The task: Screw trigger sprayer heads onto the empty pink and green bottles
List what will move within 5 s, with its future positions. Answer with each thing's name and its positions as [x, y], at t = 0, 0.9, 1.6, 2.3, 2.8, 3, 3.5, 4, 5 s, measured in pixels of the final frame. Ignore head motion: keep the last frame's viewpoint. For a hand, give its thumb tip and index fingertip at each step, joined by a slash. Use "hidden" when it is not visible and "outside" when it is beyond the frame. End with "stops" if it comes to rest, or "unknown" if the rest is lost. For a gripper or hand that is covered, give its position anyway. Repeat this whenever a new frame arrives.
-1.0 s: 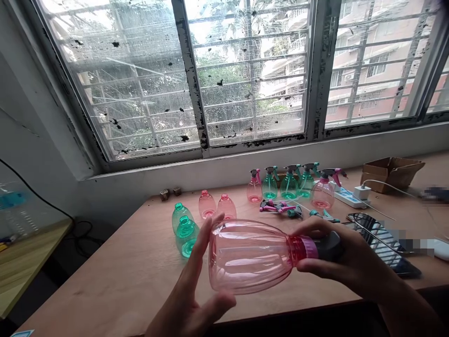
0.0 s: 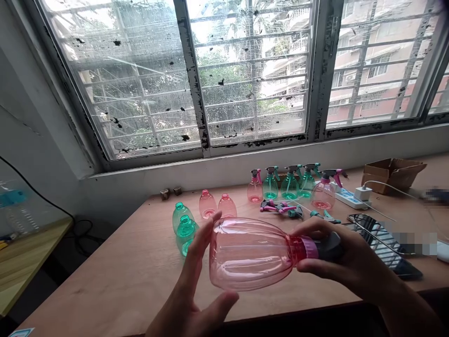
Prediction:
left hand: [231, 290]/[211, 226] [231, 288]/[210, 226] [234, 292]/[204, 226] [236, 288]/[211, 222] [234, 300]/[209, 224] [233, 286]/[206, 227] [235, 281]/[214, 226] [234, 281]/[219, 228] [249, 319]/[206, 229]

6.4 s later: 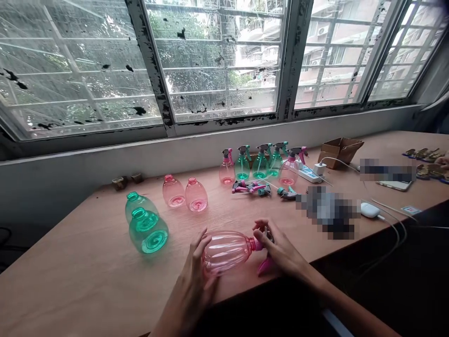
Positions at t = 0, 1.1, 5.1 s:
right hand: [256, 229]/[253, 227] [264, 252]/[267, 247] [260, 241]/[258, 229]

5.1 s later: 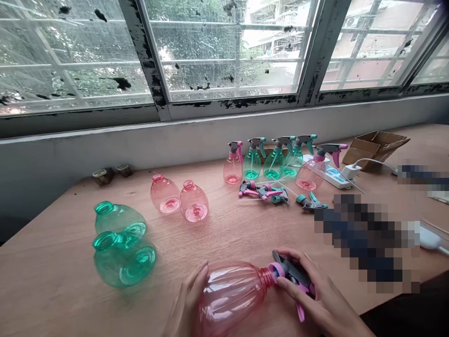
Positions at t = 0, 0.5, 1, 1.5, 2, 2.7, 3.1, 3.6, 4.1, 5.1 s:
pink ribbed bottle: hidden [237, 299] [228, 317] [226, 319] [230, 310] [232, 311] [233, 322] [230, 318] [234, 314] [231, 309]
pink and grey trigger sprayer head: [293, 277] [293, 276] [294, 291] [295, 311] [297, 310] [298, 302] [297, 304] [296, 307] [300, 304] [298, 307]
right hand: [281, 277]/[276, 254] [283, 283]/[281, 245] unknown

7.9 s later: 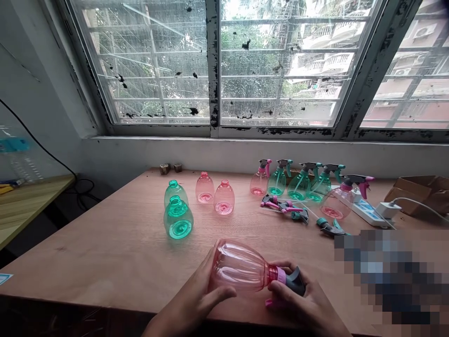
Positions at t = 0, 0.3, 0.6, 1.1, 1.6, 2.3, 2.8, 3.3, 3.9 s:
left hand: [233, 287]/[222, 238] [234, 289]/[221, 238] [231, 286]/[221, 237] [234, 296]/[219, 239] [234, 294]/[220, 238] [235, 293]/[222, 238] [233, 288]/[221, 237] [232, 290]/[220, 237] [229, 282]/[223, 237]
right hand: [272, 283]/[268, 271] [272, 282]/[269, 271] [272, 281]/[269, 272] [271, 284]/[267, 274] [272, 283]/[268, 275] [272, 281]/[269, 275] [272, 280]/[270, 279] stops

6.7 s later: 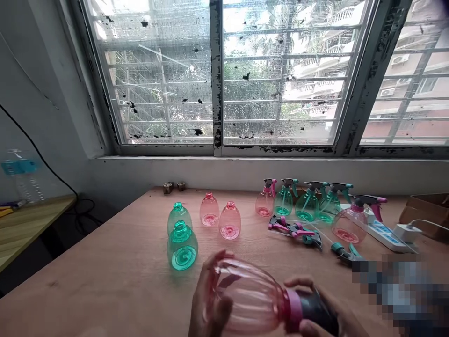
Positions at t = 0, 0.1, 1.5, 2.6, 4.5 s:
pink ribbed bottle: [247, 296] [240, 285] [245, 202] [250, 198] [250, 198]
pink ribbed bottle: [230, 221] [230, 221] [230, 221] [259, 283] [259, 307]
left hand: [222, 296]/[227, 254] [214, 282]/[221, 248] [251, 313]/[255, 278] [262, 323]/[238, 265] outside/[232, 269]

